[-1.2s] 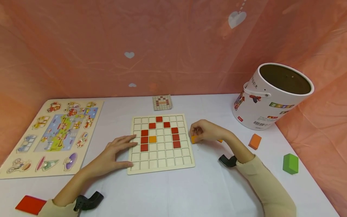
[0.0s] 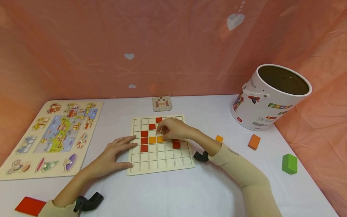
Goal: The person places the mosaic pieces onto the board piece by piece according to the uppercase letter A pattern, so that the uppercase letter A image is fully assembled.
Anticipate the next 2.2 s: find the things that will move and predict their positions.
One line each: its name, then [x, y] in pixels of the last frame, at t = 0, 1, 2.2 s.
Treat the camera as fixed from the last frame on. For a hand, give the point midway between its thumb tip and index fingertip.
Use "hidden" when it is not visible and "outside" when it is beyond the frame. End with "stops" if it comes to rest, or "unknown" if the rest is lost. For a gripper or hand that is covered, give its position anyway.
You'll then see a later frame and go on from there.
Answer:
small orange square mosaic tile: [219, 139] [219, 139] [168, 138]
right hand: [159, 137] [216, 139] [163, 137]

